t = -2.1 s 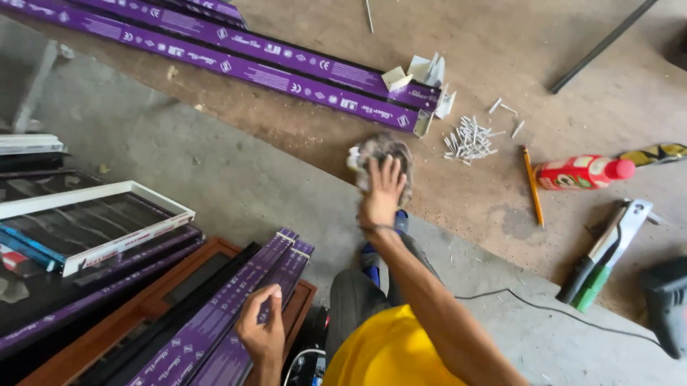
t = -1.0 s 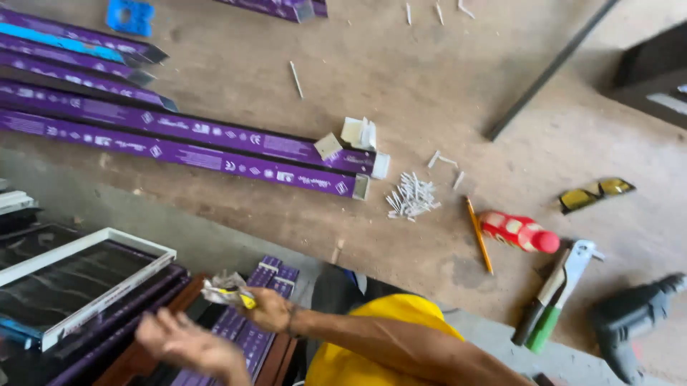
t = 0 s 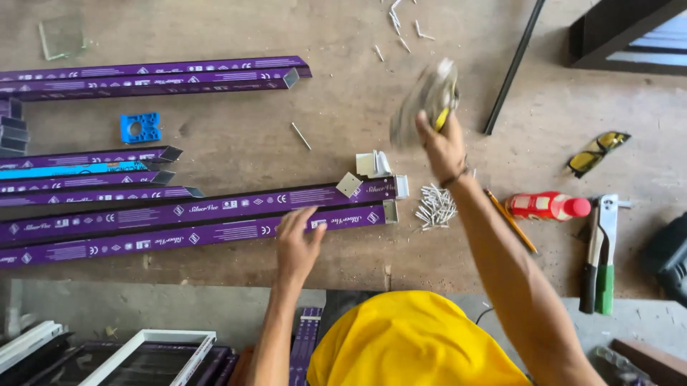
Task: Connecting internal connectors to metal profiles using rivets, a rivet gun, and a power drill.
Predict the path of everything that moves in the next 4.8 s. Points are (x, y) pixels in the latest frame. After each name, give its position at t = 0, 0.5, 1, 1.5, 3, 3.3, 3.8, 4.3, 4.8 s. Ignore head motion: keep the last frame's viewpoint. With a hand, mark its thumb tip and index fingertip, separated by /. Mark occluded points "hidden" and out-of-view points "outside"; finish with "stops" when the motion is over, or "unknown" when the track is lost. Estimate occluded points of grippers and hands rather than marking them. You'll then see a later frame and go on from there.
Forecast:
stained white rag: (427, 102) (431, 56) stops
long purple metal profile: (196, 236) (184, 235) (214, 252) (295, 274) (292, 272) (289, 274) (287, 274) (289, 274) (280, 275)
small metal angle connector: (349, 184) (347, 182) (504, 267) (508, 270) (496, 270) (493, 273) (492, 274) (480, 276) (487, 275)
left hand: (323, 226)/(314, 206) (340, 231)/(337, 205) (347, 256)/(351, 232) (453, 286)/(473, 251) (456, 274)/(478, 267) (455, 272)/(479, 268) (455, 271)/(477, 269) (462, 273)/(473, 270) (470, 276)/(483, 268)
right hand: (417, 123)/(426, 103) (344, 184)/(354, 170) (501, 271)/(513, 266) (504, 280)/(509, 290) (488, 279)/(492, 276) (486, 286)/(487, 284) (486, 287)/(488, 284) (510, 244)/(508, 243) (480, 185)/(487, 184)

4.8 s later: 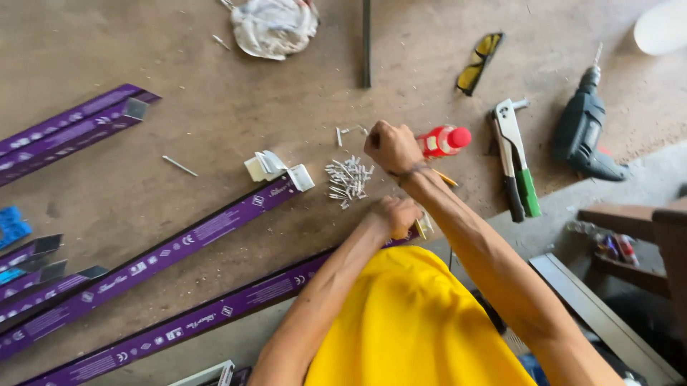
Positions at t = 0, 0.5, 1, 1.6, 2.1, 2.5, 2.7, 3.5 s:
long purple metal profile: (231, 308) (241, 304) (242, 305) (252, 297) (247, 301) (241, 299) (239, 301) (229, 308)
rivet gun with green and black handles: (514, 158) (514, 158) (514, 158) (510, 150) (544, 157) (505, 279) (476, 291) (469, 278)
left hand: (410, 231)/(420, 218) (398, 233)/(415, 224) (400, 231)/(416, 223) (398, 236)/(415, 225) (400, 236)/(421, 224) (396, 226)/(410, 224) (395, 227)/(410, 226) (403, 229)/(409, 228)
right hand: (377, 144)/(384, 140) (418, 245)/(421, 241) (417, 241)/(418, 237) (496, 182)/(519, 171) (525, 187)/(541, 184) (506, 308)/(503, 306) (485, 316)/(472, 309) (476, 305)/(466, 297)

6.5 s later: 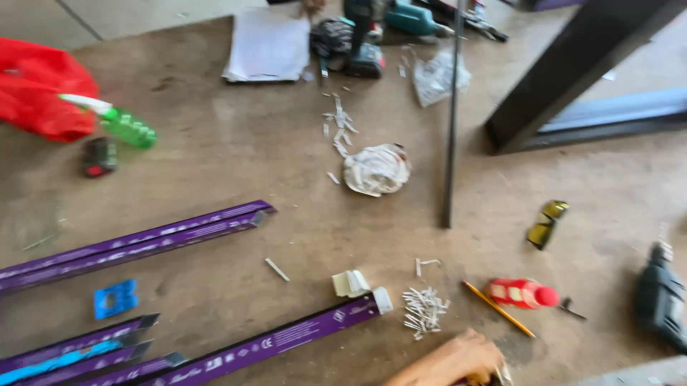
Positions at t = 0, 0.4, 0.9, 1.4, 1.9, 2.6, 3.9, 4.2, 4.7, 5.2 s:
silver blind rivet: (430, 262) (430, 262) (430, 262) (430, 262) (430, 262) hidden (499, 300) (525, 346) (521, 355) (539, 364)
left hand: (485, 382)/(482, 380) (486, 380)/(480, 372) (471, 371)/(486, 373) (475, 374)/(483, 373) (470, 365)/(486, 369) (436, 277)/(446, 271) (495, 308)/(496, 297) (522, 336)/(513, 321) (513, 351)/(505, 346) (524, 356)/(519, 350)

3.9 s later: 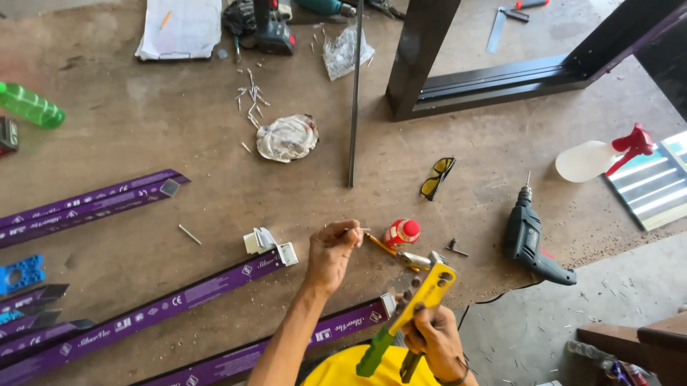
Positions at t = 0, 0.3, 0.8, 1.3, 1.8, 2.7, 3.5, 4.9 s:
rivet gun with green and black handles: (413, 311) (397, 305) (384, 308) (385, 314) (392, 303) (432, 305) (430, 300) (382, 275)
silver blind rivet: (362, 231) (353, 252) (344, 257) (360, 262) (350, 239) hidden hidden (343, 209)
left hand: (356, 236)/(358, 227) (349, 242)/(345, 232) (338, 253)/(331, 249) (345, 255)/(341, 250) (374, 265)/(338, 232) (279, 225)/(274, 222) (277, 227)/(279, 228) (384, 262)/(336, 202)
right hand: (419, 308)/(399, 314) (403, 303)/(376, 306) (390, 306)/(365, 311) (393, 312)/(366, 312) (373, 318)/(373, 326) (434, 313)/(416, 302) (429, 307)/(413, 295) (367, 293)/(370, 301)

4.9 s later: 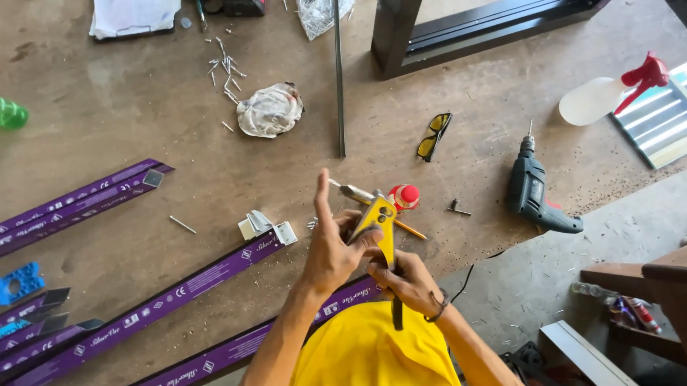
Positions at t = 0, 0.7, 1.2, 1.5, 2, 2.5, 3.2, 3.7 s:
long purple metal profile: (236, 350) (236, 350) (221, 356) (214, 362) (213, 364) (209, 360) stops
rivet gun with green and black handles: (383, 247) (396, 249) (446, 332) (419, 316) (412, 311) (408, 311) (414, 319) (409, 301)
silver blind rivet: (335, 182) (351, 187) hidden hidden hidden hidden hidden hidden
left hand: (384, 234)/(326, 176) (400, 247)/(343, 182) (360, 296)/(387, 264) (365, 297)/(392, 268) (367, 300)/(387, 272) (366, 298)/(384, 271) (367, 296)/(387, 272) (367, 284)/(385, 272)
right hand: (370, 266)/(373, 273) (371, 274)/(379, 286) (435, 347)/(443, 346) (412, 331)/(422, 332) (403, 327)/(416, 323) (398, 325)/(415, 320) (425, 344)/(422, 330) (407, 320)/(414, 315)

